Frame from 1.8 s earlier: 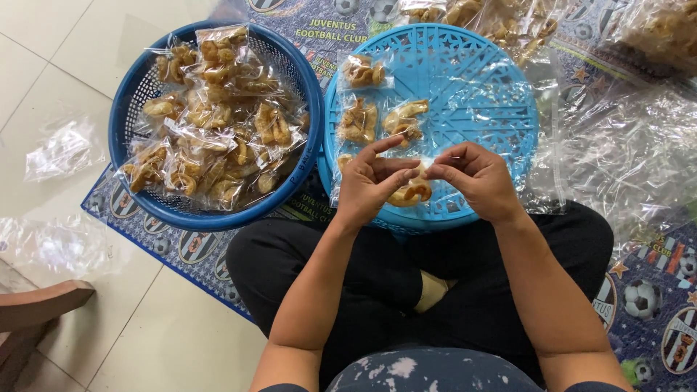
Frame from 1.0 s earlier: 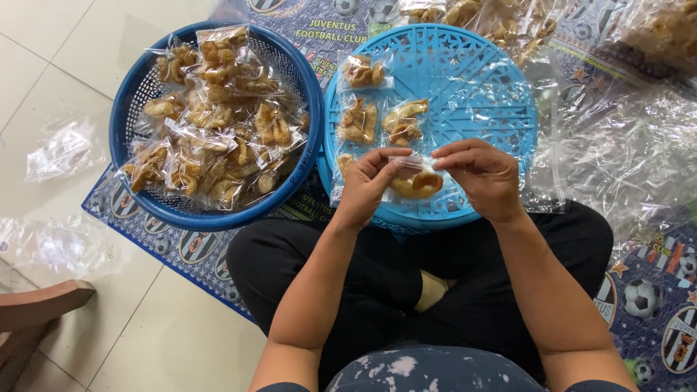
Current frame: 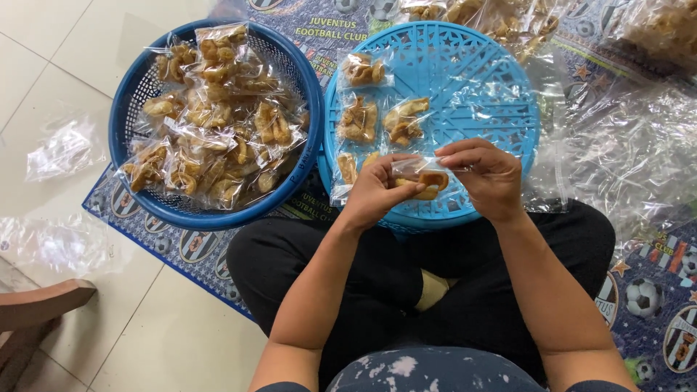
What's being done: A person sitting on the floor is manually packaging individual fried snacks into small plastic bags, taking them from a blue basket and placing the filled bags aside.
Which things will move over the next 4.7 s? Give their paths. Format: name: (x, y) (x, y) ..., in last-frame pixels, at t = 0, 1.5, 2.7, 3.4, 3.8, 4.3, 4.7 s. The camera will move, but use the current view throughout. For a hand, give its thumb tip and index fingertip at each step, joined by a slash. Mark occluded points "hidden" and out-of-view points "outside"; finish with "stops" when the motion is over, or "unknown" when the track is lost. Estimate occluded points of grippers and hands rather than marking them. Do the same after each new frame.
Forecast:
small clear packet of fried snacks: (420, 181) (423, 174) (506, 117) (443, 83) (427, 80) (423, 81) (418, 78)
left hand: (425, 185)/(421, 152) (407, 164)/(413, 150) (456, 193)/(458, 194) (466, 205)/(466, 205) (463, 208)/(463, 208) (461, 206)/(460, 206) (454, 195)/(462, 190)
right hand: (443, 162)/(445, 163) (433, 176)/(433, 173) (521, 121)/(517, 109) (460, 90)/(466, 77) (440, 92)/(447, 74) (443, 91)/(449, 89) (450, 109)/(442, 97)

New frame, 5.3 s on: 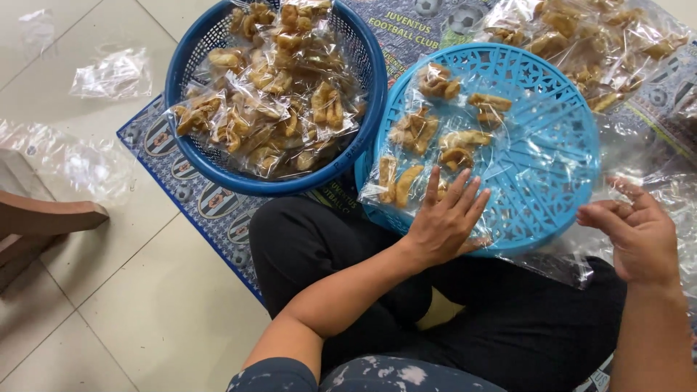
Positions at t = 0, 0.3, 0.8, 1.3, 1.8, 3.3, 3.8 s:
small clear packet of curled fried snacks: (327, 106) (327, 106) (325, 97) (326, 94) (328, 91) (461, 207) (460, 202)
left hand: (490, 243)/(489, 192) (495, 255)/(497, 188) (343, 105)/(322, 94) (337, 108)/(316, 88) (311, 98)/(318, 79) (453, 189)/(453, 176) (459, 187)/(457, 184)
right hand: (605, 204)/(611, 182) (612, 183)/(686, 160) (478, 223)/(478, 219) (466, 221)/(469, 219) (468, 221)/(470, 218) (506, 193)/(508, 192) (513, 190)/(511, 191)

